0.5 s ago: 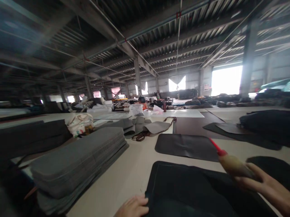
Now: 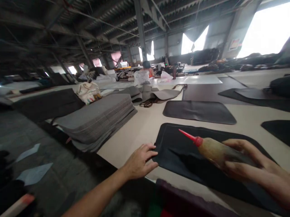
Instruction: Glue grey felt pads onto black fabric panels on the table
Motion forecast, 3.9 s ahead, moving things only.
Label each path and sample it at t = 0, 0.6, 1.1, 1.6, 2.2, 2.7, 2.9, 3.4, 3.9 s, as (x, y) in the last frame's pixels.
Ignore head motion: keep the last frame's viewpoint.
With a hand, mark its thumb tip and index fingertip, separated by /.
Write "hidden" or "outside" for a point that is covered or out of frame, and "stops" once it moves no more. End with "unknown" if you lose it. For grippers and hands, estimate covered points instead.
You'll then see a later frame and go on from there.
glue bottle with red nozzle: (218, 154) (188, 158) (178, 155) (174, 152) (173, 150) (180, 150) (180, 148) (168, 148) (187, 146)
right hand: (226, 156)/(222, 147) (192, 155)/(193, 151) (182, 155)/(182, 151) (176, 151)/(177, 149) (174, 147)/(174, 145) (182, 147)/(184, 145) (182, 145)/(183, 144) (170, 145)/(171, 143) (188, 144)/(191, 142)

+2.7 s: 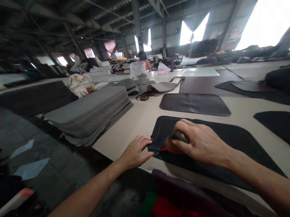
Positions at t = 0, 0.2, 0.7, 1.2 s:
glue bottle with red nozzle: (175, 142) (175, 140) (163, 140) (183, 138)
right hand: (177, 139)/(179, 137) (177, 138)/(179, 136) (165, 138)/(166, 136) (183, 136)/(186, 134)

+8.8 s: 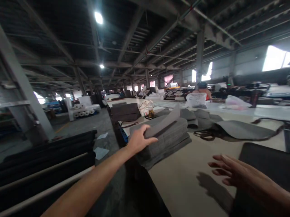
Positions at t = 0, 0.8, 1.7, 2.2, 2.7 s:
grey felt pad: (159, 124) (162, 144) (227, 196) outside outside
left hand: (156, 138)/(150, 130) (138, 179)/(133, 162) (166, 165)/(160, 157) (260, 198)/(244, 188) unknown
right hand: (219, 156)/(214, 158) (194, 146)/(192, 143) outside unknown

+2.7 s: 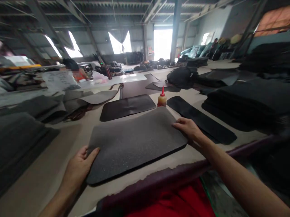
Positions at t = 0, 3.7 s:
grey felt pad: (135, 142) (146, 142)
right hand: (172, 125)/(176, 127) (153, 137)/(149, 134)

